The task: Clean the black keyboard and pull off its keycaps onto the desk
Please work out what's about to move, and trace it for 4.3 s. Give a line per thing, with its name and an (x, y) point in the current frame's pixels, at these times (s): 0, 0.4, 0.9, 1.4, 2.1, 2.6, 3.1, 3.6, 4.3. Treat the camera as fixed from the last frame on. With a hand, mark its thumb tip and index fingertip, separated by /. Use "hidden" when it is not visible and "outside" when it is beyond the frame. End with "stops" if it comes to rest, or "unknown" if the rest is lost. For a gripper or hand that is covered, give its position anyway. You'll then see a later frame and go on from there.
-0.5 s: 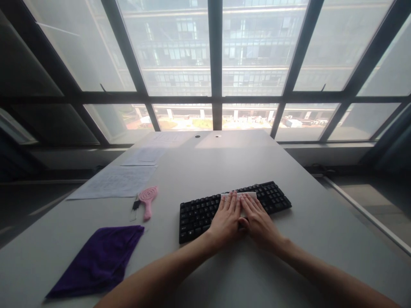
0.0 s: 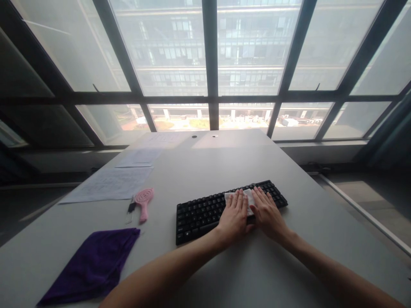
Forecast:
white cleaning wipe: (243, 202) (244, 202) (257, 197) (273, 192) (280, 195) (285, 182) (279, 171) stops
left hand: (257, 226)/(247, 196) (256, 225)/(246, 196) (272, 214)/(260, 190) (282, 205)/(276, 188) (282, 217)/(284, 203) (262, 227)/(271, 218) (204, 223)/(212, 213) (187, 230)/(183, 210) (151, 213)/(146, 208)
right hand: (251, 204)/(250, 191) (249, 193)/(250, 193) (265, 189)/(262, 185) (278, 188)/(278, 188) (284, 188)/(283, 188) (287, 180)/(288, 175) (274, 172)/(277, 167) (277, 175)/(273, 171) unknown

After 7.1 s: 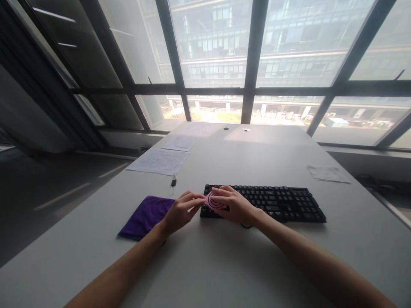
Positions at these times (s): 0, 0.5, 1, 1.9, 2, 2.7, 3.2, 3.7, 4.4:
pink spiral brush: (213, 200) (213, 205) (209, 203) (208, 200) (208, 199) (205, 190) (205, 190) (208, 192) (211, 193)
left hand: (202, 206)/(208, 203) (203, 208)/(209, 202) (200, 206)/(206, 203) (195, 203)/(201, 199) (195, 201)/(200, 198) (193, 196)/(198, 192) (194, 196)/(198, 192) (197, 198)/(201, 194) (199, 202)/(205, 196)
right hand: (214, 211)/(210, 206) (215, 214)/(208, 205) (212, 214)/(207, 204) (215, 210)/(206, 203) (214, 208)/(206, 201) (217, 193)/(206, 192) (218, 192)/(207, 192) (220, 195)/(211, 194) (226, 197)/(215, 194)

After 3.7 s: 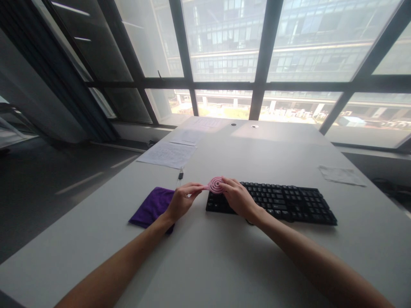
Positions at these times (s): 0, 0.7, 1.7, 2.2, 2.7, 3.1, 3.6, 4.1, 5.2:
pink spiral brush: (213, 186) (216, 187) (217, 187) (216, 188) (218, 190) (218, 193) (218, 196) (218, 192) (220, 192)
left hand: (202, 191)/(206, 188) (204, 195)/(210, 190) (204, 195)/(211, 190) (206, 196)/(213, 191) (207, 199)/(215, 195) (207, 199)/(214, 195) (207, 201)/(215, 197) (207, 198)/(214, 193) (210, 195)/(218, 190)
right hand: (225, 190)/(216, 189) (231, 192)/(220, 188) (228, 194)/(220, 191) (222, 196)/(217, 190) (220, 198)/(217, 192) stops

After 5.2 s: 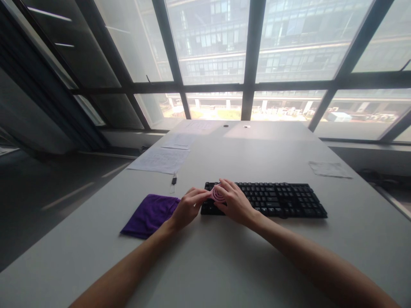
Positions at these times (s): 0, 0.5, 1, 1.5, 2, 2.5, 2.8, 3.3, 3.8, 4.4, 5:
pink spiral brush: (215, 194) (215, 197) (215, 199) (216, 198) (217, 193) (218, 192) (218, 189) (217, 193) (215, 187) (224, 193) (228, 201)
left hand: (205, 198)/(213, 193) (205, 200)/(212, 195) (202, 202)/(210, 197) (204, 206)/(212, 198) (201, 198)/(206, 193) (201, 198)/(205, 195) (202, 199)/(205, 194) (204, 204)/(211, 197) (205, 196)/(211, 191) (213, 203)/(220, 197) (217, 210)/(226, 205)
right hand: (217, 203)/(214, 188) (216, 203)/(211, 195) (213, 209)/(210, 194) (219, 206)/(213, 197) (218, 202)/(214, 193) (219, 200)/(215, 193) (221, 196)/(218, 187) (218, 202)/(217, 190) (223, 200)/(217, 190) (236, 209)/(227, 195) (237, 209)/(229, 195)

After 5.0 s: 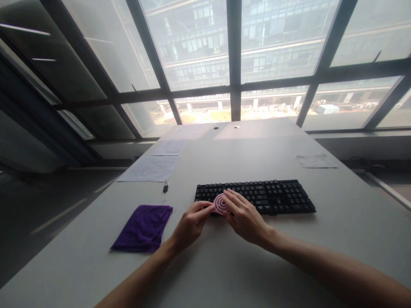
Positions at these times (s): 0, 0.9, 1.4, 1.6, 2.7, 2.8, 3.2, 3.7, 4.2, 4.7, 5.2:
pink spiral brush: (219, 204) (217, 202) (218, 205) (219, 206) (221, 199) (223, 199) (217, 191) (227, 199) (229, 192) (227, 188) (229, 199)
left hand: (208, 214)/(217, 208) (206, 212)/(214, 204) (209, 215)/(218, 208) (210, 216)/(218, 208) (209, 207)/(218, 201) (212, 209)/(220, 201) (206, 198)/(213, 191) (216, 206)/(224, 198) (213, 206)/(220, 194) (209, 203)/(216, 193) (215, 207)/(219, 201)
right hand: (227, 212)/(219, 198) (232, 208)/(223, 193) (227, 215)/(217, 203) (226, 214)/(216, 205) (223, 209)/(219, 198) (226, 210)/(221, 199) (219, 200)/(215, 190) (231, 208)/(225, 197) (233, 201)/(228, 190) (230, 196)/(224, 186) (232, 208)/(226, 196)

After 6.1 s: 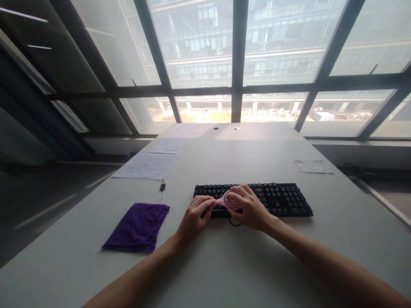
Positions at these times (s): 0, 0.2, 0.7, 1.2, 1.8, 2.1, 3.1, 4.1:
pink spiral brush: (228, 200) (225, 202) (225, 203) (219, 200) (217, 203) (219, 204) (223, 202) (231, 198)

